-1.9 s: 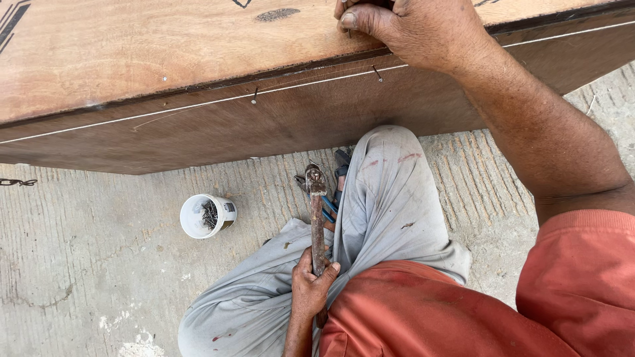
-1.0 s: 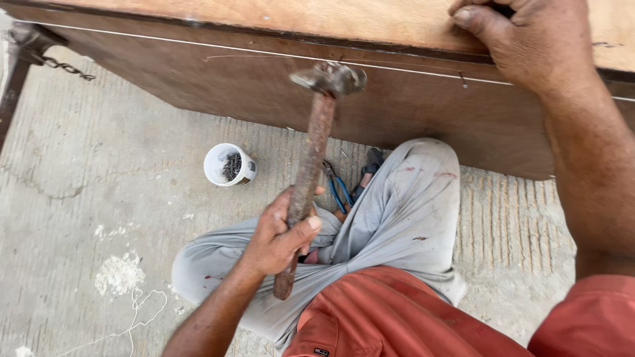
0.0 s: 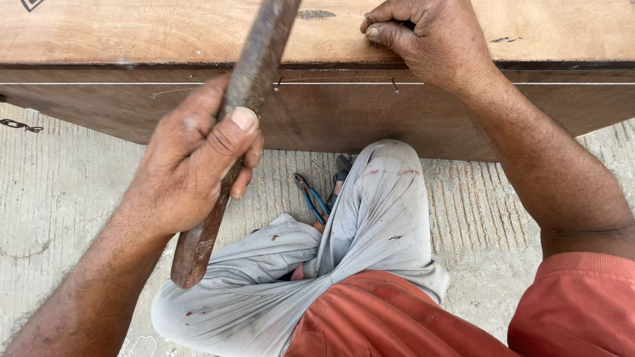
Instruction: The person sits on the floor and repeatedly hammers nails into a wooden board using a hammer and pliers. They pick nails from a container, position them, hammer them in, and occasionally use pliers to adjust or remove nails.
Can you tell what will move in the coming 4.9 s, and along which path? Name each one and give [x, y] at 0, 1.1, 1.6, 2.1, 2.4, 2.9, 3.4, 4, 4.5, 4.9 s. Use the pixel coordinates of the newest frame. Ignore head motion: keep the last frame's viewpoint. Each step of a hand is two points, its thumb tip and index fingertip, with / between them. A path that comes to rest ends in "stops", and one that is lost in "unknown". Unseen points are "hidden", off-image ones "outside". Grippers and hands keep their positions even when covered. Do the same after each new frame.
wooden-handled hammer: [253, 84] [274, 97] [267, 77] [256, 212] [245, 250] [256, 246] [265, 249] [295, 254] [313, 201] [313, 201]
blue-handled pliers: [310, 195] [310, 195] [310, 195] [310, 195] [310, 195] [297, 178] [396, 117] [393, 105] stops
steel nail: [369, 22] [371, 37] stops
left hand: [247, 116]/[264, 87] [264, 127]/[271, 98] [253, 115]/[257, 116] [274, 243]/[273, 235] [281, 264]/[278, 258] [280, 254]/[280, 252] [279, 255]/[277, 247] [302, 256]/[291, 242] [356, 165]/[344, 143] [373, 137]/[367, 131]
right hand: [375, 33]/[374, 25] [431, 3]/[421, 4] outside [395, 156]/[394, 151] [328, 209]/[341, 191] [300, 200]/[311, 169] [399, 135]/[399, 132] [385, 118]/[392, 116] [383, 117]/[385, 113] [382, 117]/[381, 116]

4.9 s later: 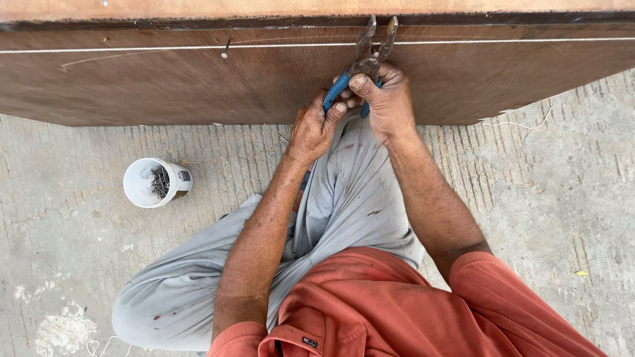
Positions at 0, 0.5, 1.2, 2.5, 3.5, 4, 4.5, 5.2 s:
wooden-handled hammer: [299, 198] [299, 198] [280, 241] [285, 242] [279, 228] [275, 229] [270, 244] [218, 78]
blue-handled pliers: [366, 65] [371, 70] [378, 70] [377, 78] [378, 77] [378, 77] [373, 77] [367, 78]
left hand: [344, 105]/[338, 98] [353, 114]/[348, 111] [305, 220]/[291, 198] [299, 227]/[289, 210] [295, 213]/[278, 194] [290, 214]/[272, 191] [289, 270]/[292, 251] [228, 163]/[232, 124]
right hand: [354, 83]/[352, 81] [361, 115]/[336, 104] [387, 88]/[365, 96] [387, 106]/[360, 118] [385, 105]/[361, 119] [384, 105]/[360, 118] [372, 106]/[351, 117] [359, 102]/[340, 113]

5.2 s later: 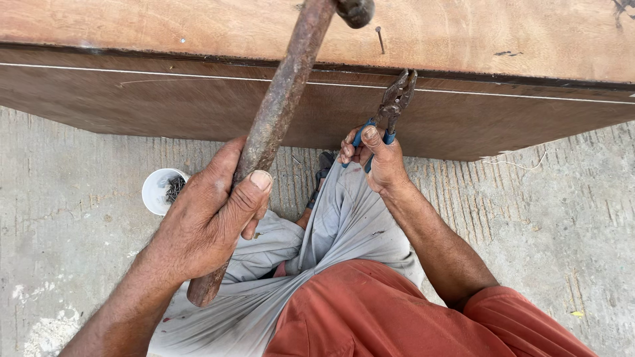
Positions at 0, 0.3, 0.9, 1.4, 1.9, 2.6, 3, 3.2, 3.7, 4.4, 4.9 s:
wooden-handled hammer: [278, 109] [298, 104] [113, 62] [58, 131] [149, 70] [51, 157] [87, 61] [273, 80] [298, 63] [287, 54] [235, 117]
blue-handled pliers: [386, 114] [382, 114] [378, 115] [378, 114] [377, 114] [377, 113] [376, 113] [373, 112] [371, 112] [366, 114] [375, 114]
left hand: [259, 179]/[261, 145] [256, 175]/[262, 150] [143, 113]/[165, 88] [64, 127]/[103, 78] [214, 134]/[211, 130] [178, 137]/[189, 132] [201, 111]/[200, 106] [259, 138]/[242, 133] [232, 115]/[206, 115] [216, 82]/[171, 45] [213, 180]/[209, 179]
right hand: [373, 133]/[353, 141] [369, 131]/[350, 140] [362, 132]/[345, 144] [362, 131]/[345, 142] [362, 131]/[344, 143] [360, 131]/[343, 141] [361, 129]/[343, 139] [359, 128]/[341, 139] [357, 128]/[340, 139] [354, 129]/[337, 140] [365, 132]/[343, 136]

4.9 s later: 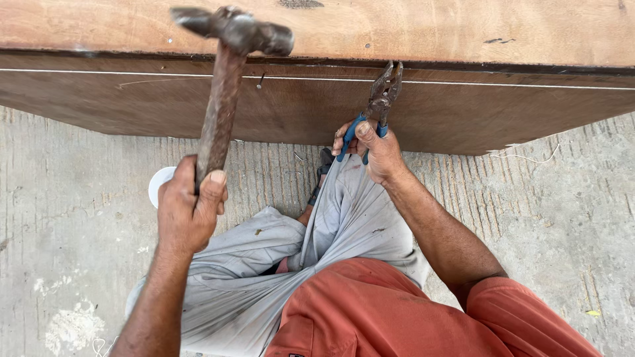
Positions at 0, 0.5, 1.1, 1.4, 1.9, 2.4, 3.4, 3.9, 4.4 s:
wooden-handled hammer: [220, 114] [272, 216] [285, 211] stops
blue-handled pliers: [375, 108] [356, 160] [309, 208] [318, 206] [316, 227] [313, 245] [308, 245] [306, 246] [316, 231]
left hand: [213, 178]/[211, 176] [280, 228]/[278, 231] [300, 221]/[298, 218] [306, 217]/[300, 218] [288, 218]/[278, 209] [154, 124]/[90, 112] [132, 119]/[62, 115] [131, 121]/[57, 118] [148, 112]/[81, 98]
right hand: [365, 127]/[344, 132] [350, 174]/[333, 164] [318, 221]/[311, 202] [327, 219]/[318, 199] [327, 237]/[316, 215] [326, 250]/[311, 229] [321, 253]/[308, 231] [319, 254]/[307, 233] [326, 240]/[314, 219]

